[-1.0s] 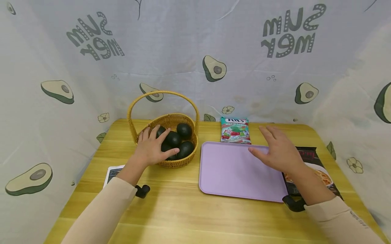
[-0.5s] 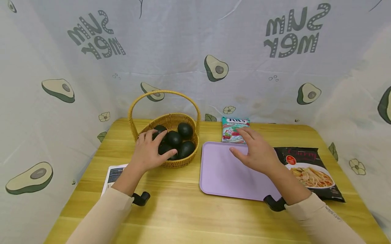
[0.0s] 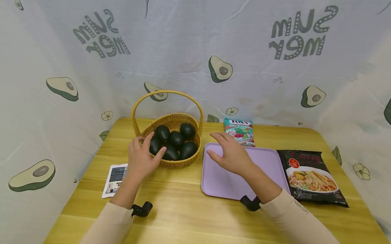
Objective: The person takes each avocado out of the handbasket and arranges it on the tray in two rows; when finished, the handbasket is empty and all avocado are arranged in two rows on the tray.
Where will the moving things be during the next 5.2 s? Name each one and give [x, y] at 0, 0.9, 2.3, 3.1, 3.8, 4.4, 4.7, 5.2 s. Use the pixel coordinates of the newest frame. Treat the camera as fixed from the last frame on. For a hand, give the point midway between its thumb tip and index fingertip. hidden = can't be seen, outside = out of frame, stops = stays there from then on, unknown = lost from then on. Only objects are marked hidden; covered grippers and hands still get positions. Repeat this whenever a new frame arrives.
dark green avocado: [170, 153] [170, 153] [168, 152] [181, 141] [207, 135] [215, 140] [212, 146] [212, 147]
left hand: [165, 140] [159, 148] stops
right hand: [216, 144] [179, 150] [172, 152] [190, 142] [218, 134] [226, 137] [221, 143] [221, 144]

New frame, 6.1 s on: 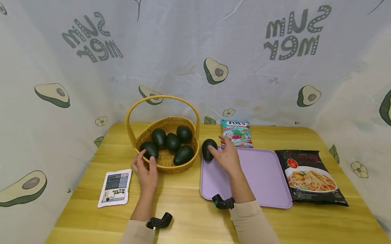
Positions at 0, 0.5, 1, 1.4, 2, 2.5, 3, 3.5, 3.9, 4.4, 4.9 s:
dark green avocado: [172, 142] [172, 142] [172, 142] [172, 141] [172, 141] [176, 138] [195, 140] [222, 139] [243, 143] [243, 150] [243, 153]
right hand: [222, 142] [208, 142] [180, 144] [176, 141] [175, 141] [181, 140] [202, 143] [230, 142] [252, 143] [251, 150] [250, 152]

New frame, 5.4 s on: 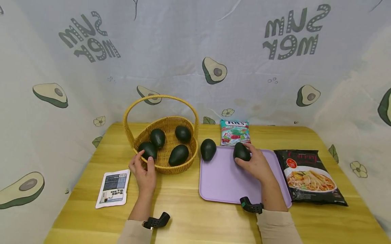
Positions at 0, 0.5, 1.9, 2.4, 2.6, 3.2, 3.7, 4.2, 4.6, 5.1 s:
dark green avocado: [179, 155] [179, 155] [179, 155] [179, 155] [179, 155] [179, 155] [171, 157] [168, 151] [178, 149] [205, 151]
right hand: [248, 152] [249, 150] [248, 151] [229, 147] [206, 150] [178, 151] [176, 158] [173, 154] [183, 149] [211, 151]

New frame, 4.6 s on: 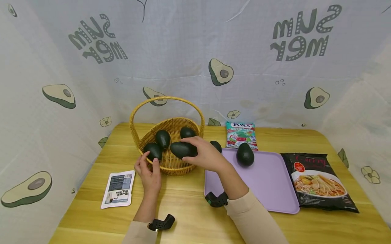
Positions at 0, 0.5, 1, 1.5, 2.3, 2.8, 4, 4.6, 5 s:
dark green avocado: [184, 150] [212, 153] [244, 151] [275, 152] [277, 157] stops
right hand: [188, 150] [216, 153] [249, 150] [281, 149] [285, 156] [284, 156] [286, 152] [248, 148] [206, 159]

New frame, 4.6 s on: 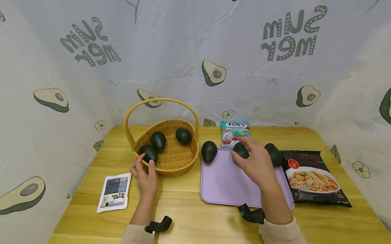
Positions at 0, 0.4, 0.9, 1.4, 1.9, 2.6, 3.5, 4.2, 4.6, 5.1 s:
dark green avocado: [148, 154] [148, 154] [148, 154] [148, 153] [147, 153] [156, 145] [185, 151] [205, 171] [207, 182] [208, 186]
right hand: [242, 146] [201, 159] [163, 156] [153, 150] [152, 151] [161, 143] [192, 148] [210, 168] [214, 179] [213, 183]

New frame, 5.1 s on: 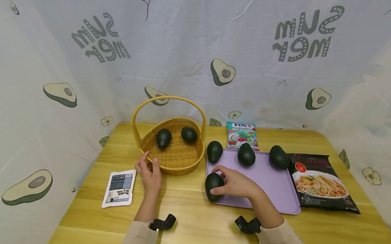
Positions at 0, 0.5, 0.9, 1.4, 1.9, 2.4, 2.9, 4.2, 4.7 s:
dark green avocado: [164, 138] [164, 138] [164, 138] [164, 138] [164, 138] [164, 138] [162, 137] [159, 133] [164, 130]
right hand: [219, 184] [219, 184] [220, 179] [221, 171] [195, 150] [176, 137] [171, 133] [165, 130] [170, 128]

